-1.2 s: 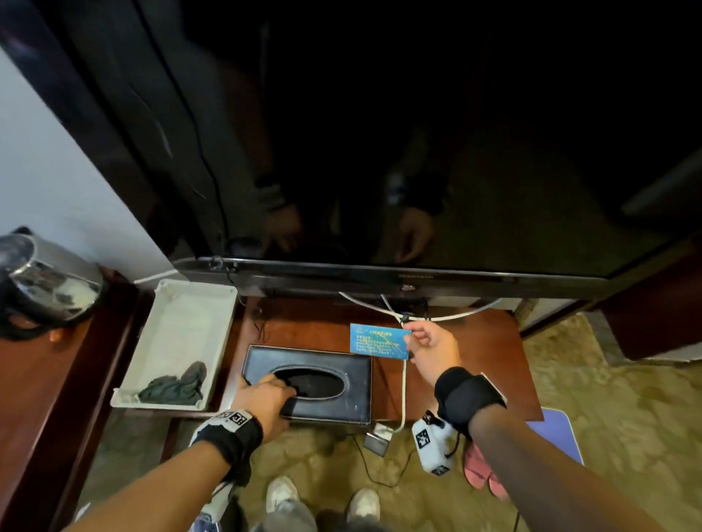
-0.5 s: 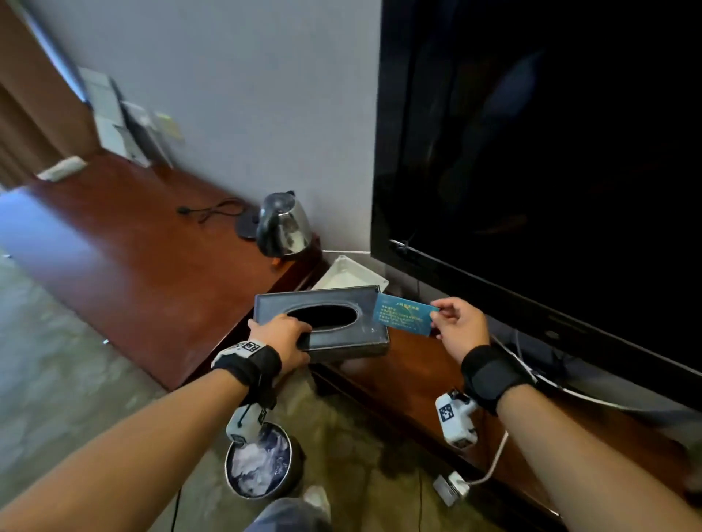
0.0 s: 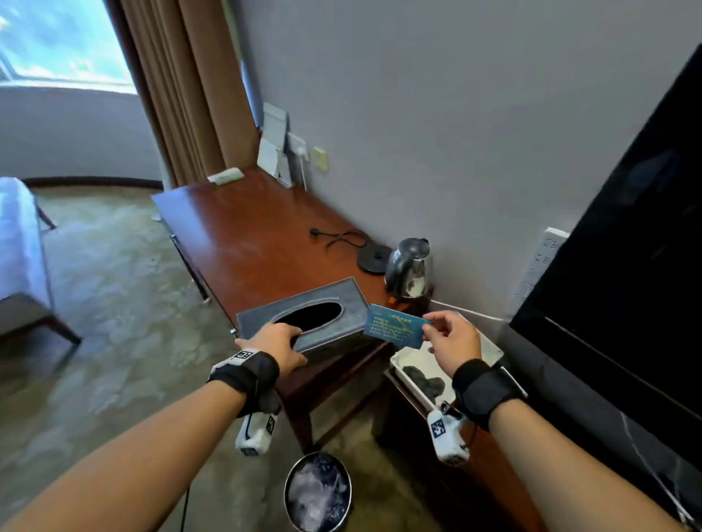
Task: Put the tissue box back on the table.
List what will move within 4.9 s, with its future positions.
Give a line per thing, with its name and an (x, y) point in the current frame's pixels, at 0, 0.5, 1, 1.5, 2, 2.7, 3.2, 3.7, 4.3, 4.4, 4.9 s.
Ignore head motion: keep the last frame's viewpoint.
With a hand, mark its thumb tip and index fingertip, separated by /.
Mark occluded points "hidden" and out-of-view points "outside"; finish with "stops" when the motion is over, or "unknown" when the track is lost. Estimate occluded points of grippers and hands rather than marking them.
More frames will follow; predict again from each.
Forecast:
black leather tissue box: (307, 319) (166, 276) (147, 232) (155, 196) (210, 181) (252, 186) (260, 186) stops
blue sign card: (395, 327) (250, 281) (223, 231) (222, 198) (250, 187) (281, 191) (295, 182) (296, 188) stops
left hand: (309, 357)/(303, 328) (160, 304)/(163, 290) (144, 250)/(145, 244) (149, 210)/(143, 205) (193, 184)/(203, 178) (234, 182)/(244, 181) (244, 179)/(253, 180) (245, 180)/(256, 180) (245, 182)/(258, 181) (243, 177)/(255, 176) (232, 176)/(235, 171)
right hand: (426, 328)/(422, 321) (270, 277)/(263, 271) (240, 223)/(235, 219) (235, 193)/(230, 188) (261, 186)/(257, 181) (289, 193)/(288, 187) (301, 184)/(300, 180) (300, 191)/(301, 186) (245, 184)/(260, 181) stops

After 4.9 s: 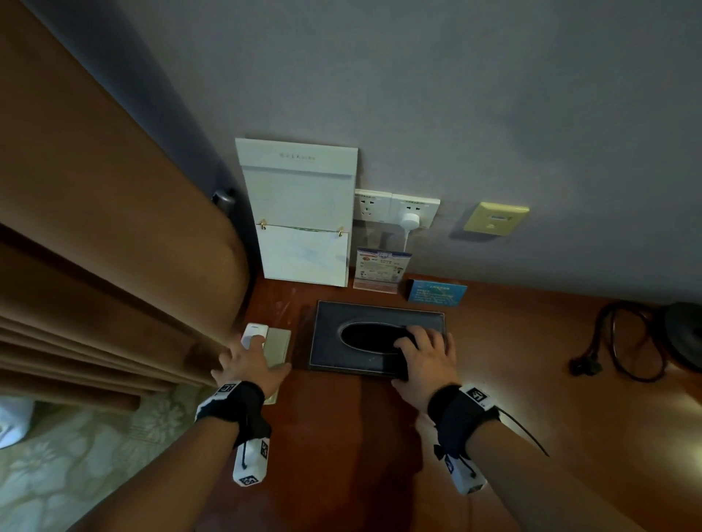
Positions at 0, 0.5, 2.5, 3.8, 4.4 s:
black leather tissue box: (376, 339) (380, 341) (391, 341) (370, 331) (367, 326)
white remote control: (248, 352) (247, 345) (259, 309) stops
gray-green remote control: (275, 356) (275, 356) (290, 309) (291, 299) (291, 299)
left hand: (289, 364)/(262, 340) (289, 355)/(271, 329) (272, 321)/(250, 298) (337, 320)/(313, 301) (336, 314)/(312, 296)
right hand: (393, 378)/(394, 343) (366, 379)/(371, 348) (295, 307)/(305, 306) (409, 330)/(432, 318) (406, 323)/(417, 314)

